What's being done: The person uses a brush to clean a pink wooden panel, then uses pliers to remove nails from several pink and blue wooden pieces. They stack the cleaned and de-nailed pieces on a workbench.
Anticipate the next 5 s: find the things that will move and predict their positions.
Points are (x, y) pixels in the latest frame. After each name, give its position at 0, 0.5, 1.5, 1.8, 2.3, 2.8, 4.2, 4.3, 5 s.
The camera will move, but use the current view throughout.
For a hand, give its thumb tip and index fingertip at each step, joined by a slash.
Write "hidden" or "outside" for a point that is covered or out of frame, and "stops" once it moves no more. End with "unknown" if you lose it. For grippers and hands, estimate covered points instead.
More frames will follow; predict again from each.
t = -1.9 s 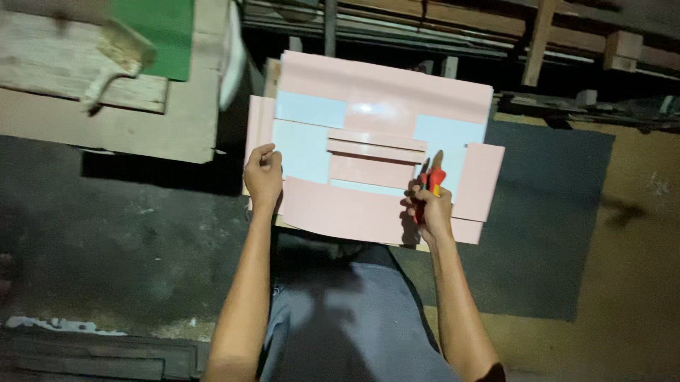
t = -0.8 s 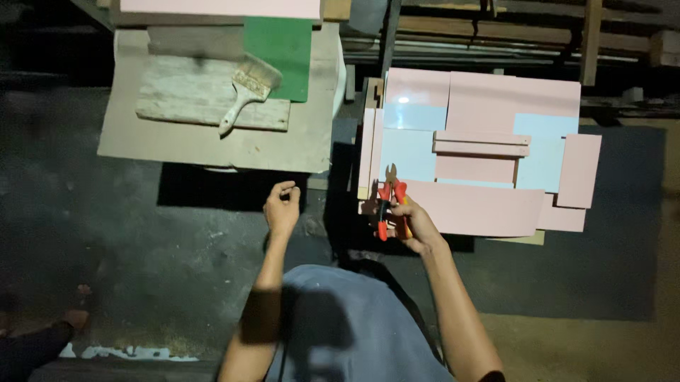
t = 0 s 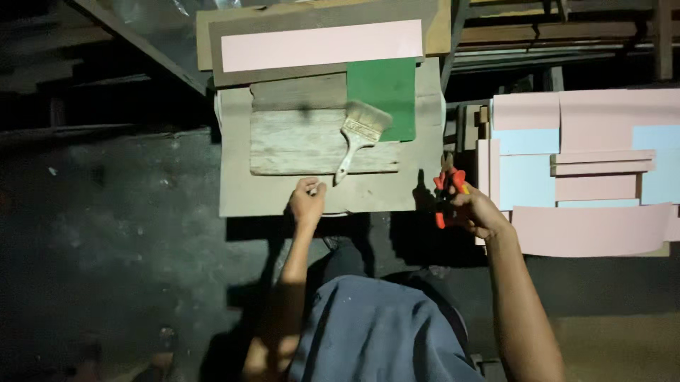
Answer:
red and yellow handled pliers: (449, 183) (420, 197) (448, 119) (440, 94) (434, 89) (430, 88) (436, 210) (433, 222) (484, 253)
white handled paintbrush: (359, 136) (351, 134) (311, 142) (297, 144) stops
green rectangular sheet: (381, 99) (381, 99) (381, 99) (381, 99) (381, 99) (378, 94) (372, 214) (370, 228) (427, 249)
left hand: (323, 187)/(314, 182) (346, 178)/(338, 161) (309, 138)/(304, 129) (346, 119)/(339, 109) (352, 120)/(338, 103) (349, 111)/(340, 102) (343, 220)/(335, 195) (340, 230)/(333, 206) (387, 242)/(385, 220)
right hand: (454, 202)/(450, 190) (419, 215)/(418, 202) (454, 140)/(444, 123) (454, 112)/(441, 95) (448, 102)/(433, 92) (439, 104)/(434, 95) (451, 227)/(438, 210) (450, 240)/(436, 221) (499, 275)/(489, 254)

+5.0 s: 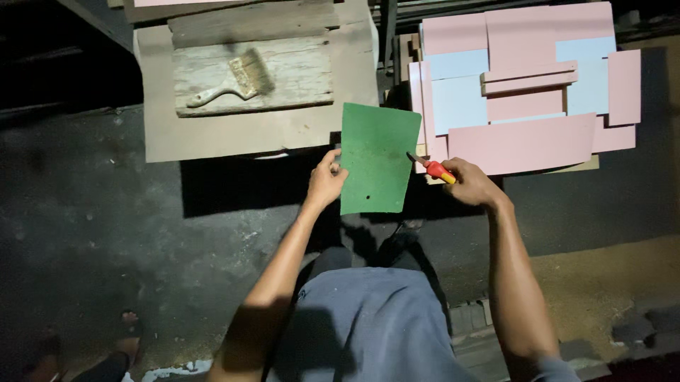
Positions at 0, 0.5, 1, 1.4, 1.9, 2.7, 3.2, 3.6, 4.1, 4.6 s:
red and yellow handled pliers: (435, 170) (498, 142) (511, 138) (533, 123) (525, 100) (552, 110) (549, 109) (548, 109) (554, 104) (588, 47)
green rectangular sheet: (377, 159) (455, 124) (476, 116) (494, 106) (493, 91) (548, 52) (583, 36) (554, 52) (553, 47) (590, 10)
left hand: (344, 171)/(340, 150) (402, 138)/(399, 125) (435, 137)/(426, 129) (451, 134)/(443, 124) (442, 122)/(436, 113) (485, 58)/(485, 52) (530, 20)/(535, 12) (481, 78)/(465, 78) (475, 93)/(464, 96) (500, 43)/(493, 48)
right hand: (449, 187)/(439, 171) (511, 157)/(502, 142) (525, 155)/(516, 139) (555, 138)/(540, 123) (545, 112)/(529, 105) (553, 129)/(547, 116) (536, 124)/(537, 114) (536, 123)/(536, 113) (542, 117)/(541, 109) (574, 62)/(573, 51)

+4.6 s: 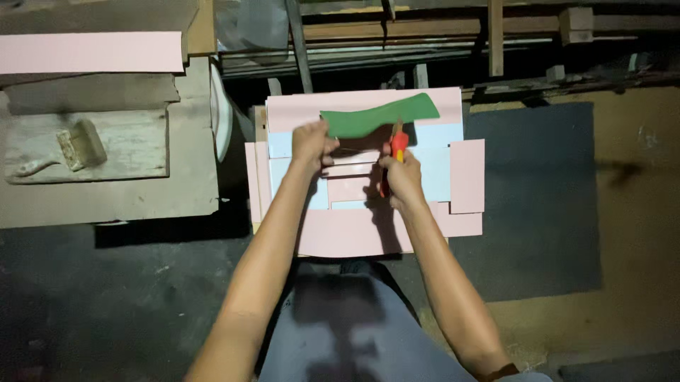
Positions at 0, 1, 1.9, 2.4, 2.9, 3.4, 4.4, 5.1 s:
red and yellow handled pliers: (398, 143) (390, 182) (422, 185) (427, 184) (429, 179) (428, 177) (432, 139) (432, 143)
green rectangular sheet: (377, 116) (371, 131) stops
left hand: (328, 123)/(329, 123) (325, 155)/(323, 152) (323, 154)/(323, 152) (323, 153)/(323, 152) (322, 156)/(321, 151) (319, 154)/(320, 148) (328, 160)/(320, 152) (326, 159)/(318, 151)
right hand: (383, 158)/(385, 145) (380, 199)/(381, 185) (420, 202)/(414, 189) (424, 202)/(419, 190) (424, 200)/(425, 186) (428, 198)/(428, 183) (416, 153)/(432, 148) (421, 157)/(432, 149)

